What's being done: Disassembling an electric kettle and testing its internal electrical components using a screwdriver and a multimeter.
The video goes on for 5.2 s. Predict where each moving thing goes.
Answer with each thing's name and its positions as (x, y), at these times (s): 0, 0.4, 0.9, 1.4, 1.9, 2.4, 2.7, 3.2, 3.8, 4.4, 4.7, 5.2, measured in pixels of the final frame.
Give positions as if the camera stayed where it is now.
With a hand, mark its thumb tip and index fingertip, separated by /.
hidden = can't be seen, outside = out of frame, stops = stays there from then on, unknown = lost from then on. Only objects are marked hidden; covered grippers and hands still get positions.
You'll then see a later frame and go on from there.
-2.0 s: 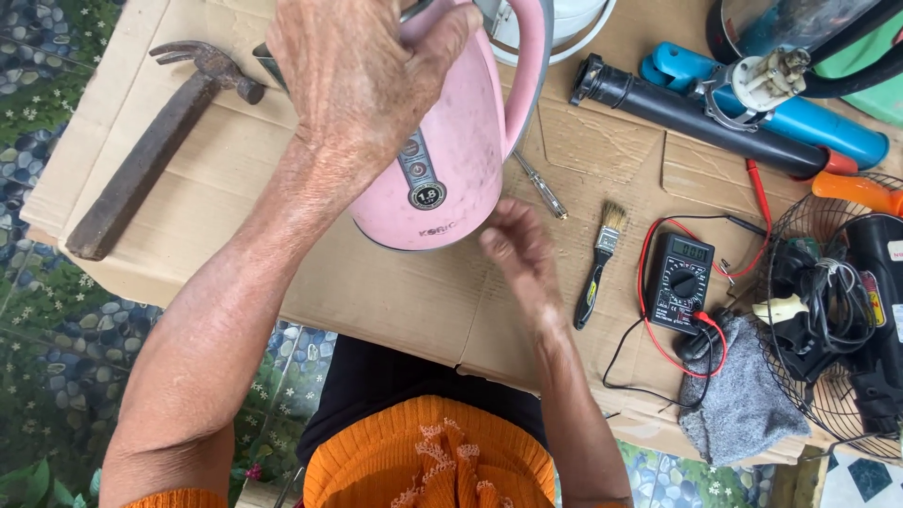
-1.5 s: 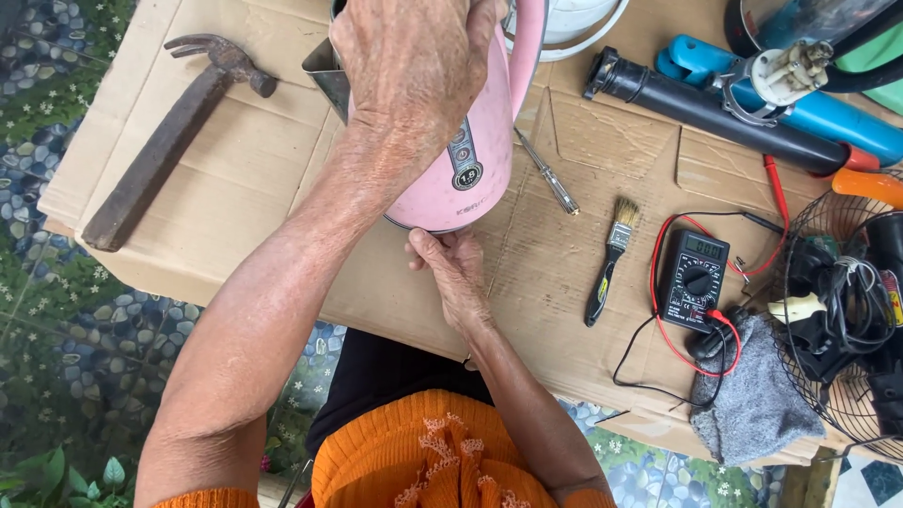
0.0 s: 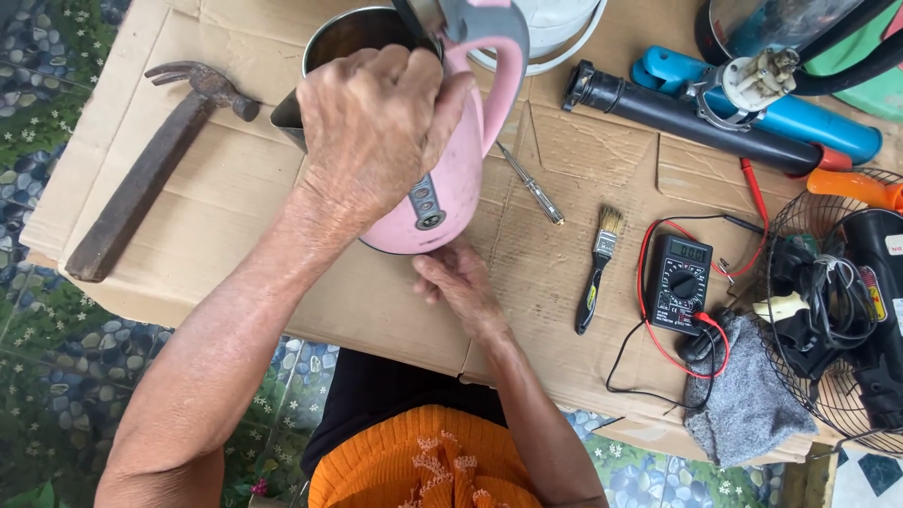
pink electric kettle: (416, 141) (405, 146) (388, 153) (415, 153) (424, 132) (451, 126) (441, 124) (447, 131) (441, 199) (451, 214) (447, 211) (404, 217)
left hand: (470, 64)/(410, 96) (432, 158)/(385, 142) (308, 199)/(306, 155) (422, 278)/(324, 164) (382, 232)/(320, 156) (389, 216)/(326, 140) (374, 217)/(327, 143) (374, 217)/(342, 164) (350, 207)/(372, 165) (365, 205)/(380, 156) (355, 215)/(378, 160) (354, 226)/(373, 172)
right hand: (417, 260)/(422, 244) (533, 171)/(560, 128) (484, 124)/(498, 94) (515, 112)/(533, 105) (551, 90)/(547, 109) (586, 114)/(562, 136) (586, 111)/(560, 139) (592, 107)/(565, 134) (540, 226)/(556, 211) (554, 259)/(563, 230) (570, 262)/(575, 209) (371, 279)/(373, 138)

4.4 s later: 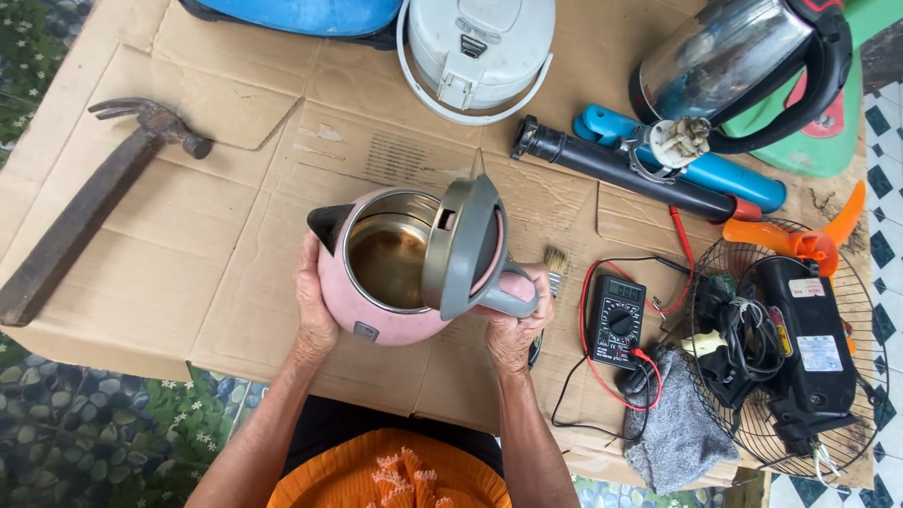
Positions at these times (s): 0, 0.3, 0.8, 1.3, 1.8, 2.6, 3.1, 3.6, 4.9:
pink electric kettle: (399, 265) (395, 263) (349, 274) (388, 269) (392, 267) (453, 251) (464, 249) (463, 211) (326, 147)
left hand: (314, 257)/(331, 208) (303, 267)/(330, 209) (301, 279)/(324, 223) (302, 298)/(321, 228) (312, 285)/(312, 230) (309, 266)/(359, 242) (336, 300)/(370, 254) (330, 259)/(317, 194) (392, 211)/(316, 129)
right hand: (494, 312)/(506, 279) (506, 318)/(515, 263) (311, 343)/(317, 208) (500, 292)/(505, 227) (509, 295)/(505, 270) (644, 251)/(610, 254) (641, 231)/(610, 229) (640, 215)/(600, 212) (357, 105)/(340, 60)

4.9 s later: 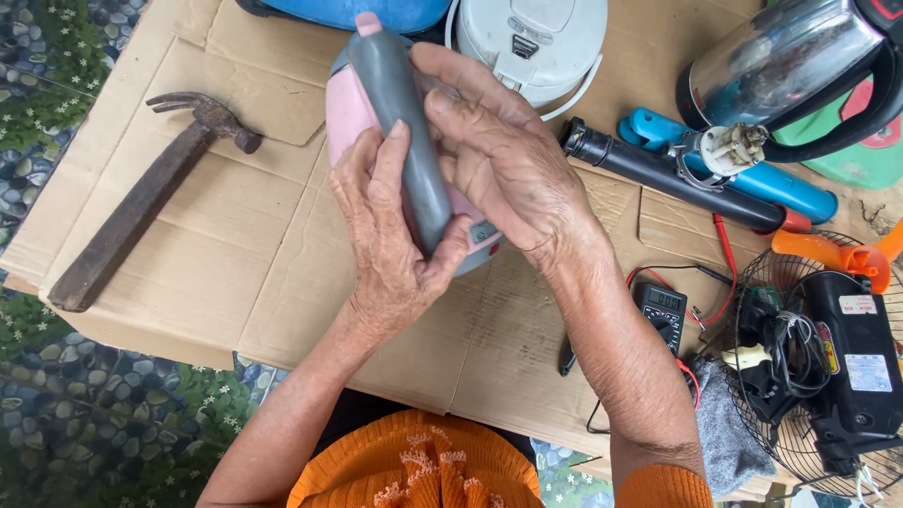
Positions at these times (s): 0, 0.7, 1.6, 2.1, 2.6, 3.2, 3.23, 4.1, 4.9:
pink electric kettle: (402, 148) (417, 139) (438, 131) (417, 138) (401, 164) (398, 194) (402, 196) (434, 241) (431, 240)
clear-handled tester screwdriver: (542, 242) (542, 242) hidden hidden (532, 244) (610, 278) (618, 282) (617, 343) (587, 337)
left hand: (462, 214)/(395, 131) (427, 138)/(414, 69) (465, 126)/(486, 61) (453, 223)/(486, 146) (407, 262)/(420, 178) (447, 265)/(399, 210) (447, 270)/(402, 212) (457, 329)/(426, 250) (463, 334)/(435, 257)
right hand: (439, 108)/(418, 60) (458, 222)/(489, 180) (477, 205)/(504, 166) (482, 212)/(499, 170) (527, 261)/(547, 244) (620, 294)/(637, 288) (631, 298)/(649, 292) (663, 371)/(669, 347) (636, 367)/(641, 344)

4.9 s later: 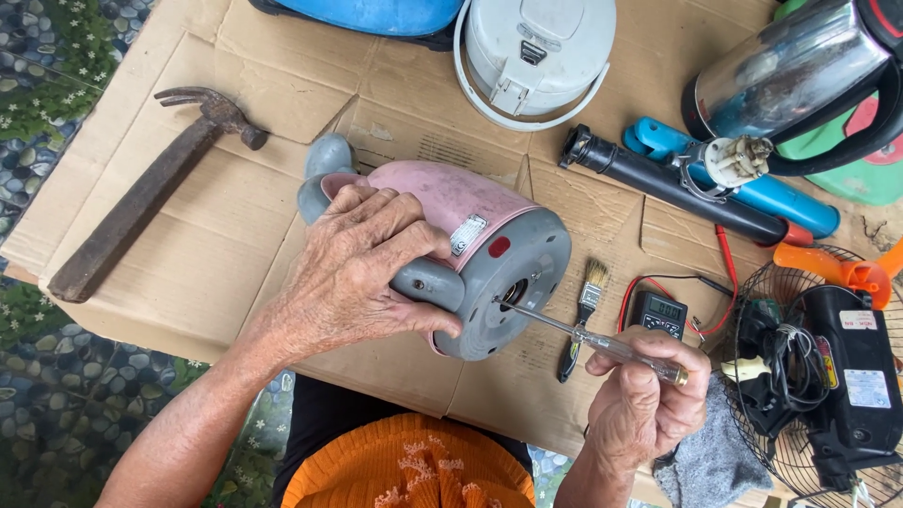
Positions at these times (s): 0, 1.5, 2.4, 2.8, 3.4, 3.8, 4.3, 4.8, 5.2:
pink electric kettle: (440, 240) (472, 230) (469, 224) (474, 214) (495, 221) (498, 220) (504, 228) stops
clear-handled tester screwdriver: (595, 340) (599, 318) (595, 292) (606, 285) (613, 288) (616, 290) (607, 298) (612, 291) (606, 287)
left hand: (469, 334)/(444, 257) (509, 312)/(479, 229) (516, 288)/(479, 212) (521, 260)/(493, 183) (554, 277)/(531, 195) (553, 276)/(529, 196) (570, 297)/(546, 213) (568, 287)/(543, 205) (575, 288)/(546, 207)
right hand: (640, 373)/(645, 351) (610, 337)/(633, 316) (620, 305)/(605, 326) (615, 295)/(632, 297) (632, 298)/(622, 320) (633, 297)/(634, 281) (622, 302)/(616, 316) (647, 291)/(632, 294) (618, 290)/(633, 302)

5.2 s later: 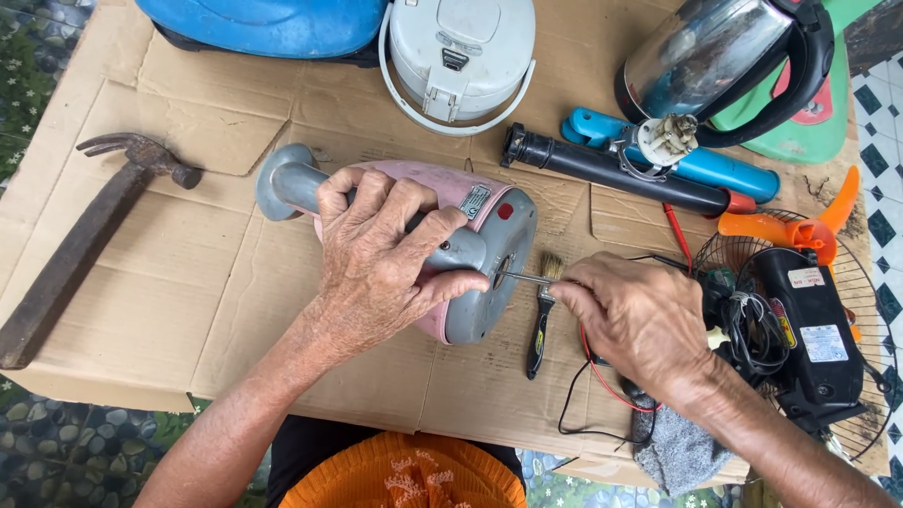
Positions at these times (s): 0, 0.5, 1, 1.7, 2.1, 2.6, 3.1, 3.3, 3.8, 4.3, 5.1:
clear-handled tester screwdriver: (545, 281) (548, 283) (543, 278) (542, 278) (537, 278) (542, 281) (541, 287) (542, 284) (547, 283) (563, 308) (562, 301)
left hand: (489, 291)/(459, 213) (484, 282)/(452, 207) (480, 291)/(452, 213) (478, 287)/(441, 211) (480, 291)/(445, 215) (475, 285)/(441, 210) (488, 291)/(453, 217) (489, 292)/(454, 219) (492, 293)/(462, 220) (496, 300)/(462, 227) (518, 316)/(484, 245)
right hand: (555, 283)/(574, 293) (541, 296)/(564, 284) (587, 277)/(566, 282) (551, 276)/(547, 272) (570, 269)/(550, 266) (554, 283)/(549, 271) (558, 296)/(548, 285) (559, 282)/(556, 275) (578, 277)/(563, 277) (515, 293)/(522, 280) (526, 289)/(524, 294)

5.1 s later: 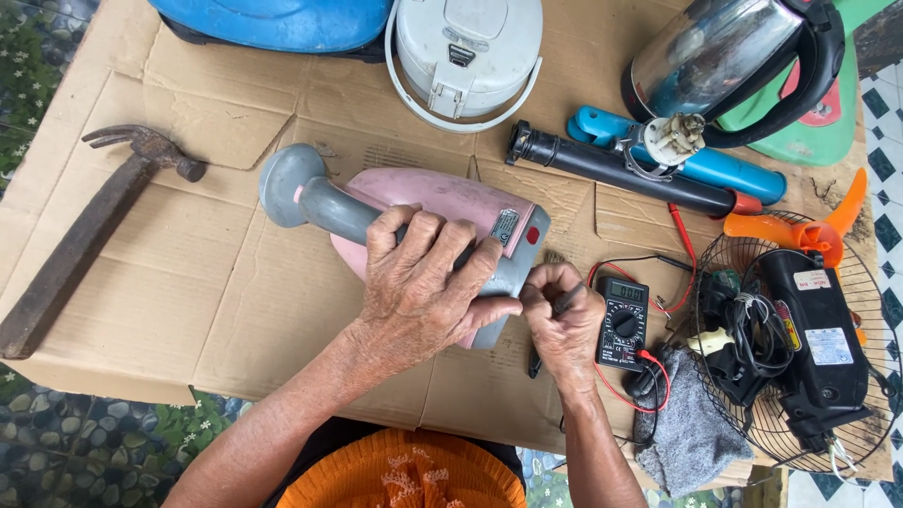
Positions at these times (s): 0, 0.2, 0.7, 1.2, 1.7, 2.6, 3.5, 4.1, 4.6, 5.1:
pink electric kettle: (429, 246) (427, 245) (409, 245) (385, 253) (381, 268) (383, 265) (393, 273) (389, 280) (380, 269) (380, 265)
clear-handled tester screwdriver: (567, 299) (621, 271) (545, 210) (606, 253) (543, 323) (515, 344) (535, 341) (534, 317) (522, 310) (521, 300)
left hand: (525, 312)/(491, 240) (515, 315)/(483, 238) (461, 337)/(433, 263) (424, 347)/(390, 277) (408, 372)/(374, 302) (412, 366)/(378, 299) (438, 389)/(411, 307) (452, 383)/(422, 289) (439, 365)/(405, 275) (435, 362)/(401, 267)
right hand: (531, 287)/(529, 291) (581, 269)/(574, 271) (547, 227)/(545, 218) (587, 265)/(585, 237) (558, 353)/(555, 326) (537, 361)/(521, 348) (548, 359)/(543, 347) (550, 336)/(544, 318) (533, 322)/(532, 304) (532, 316)/(543, 308)

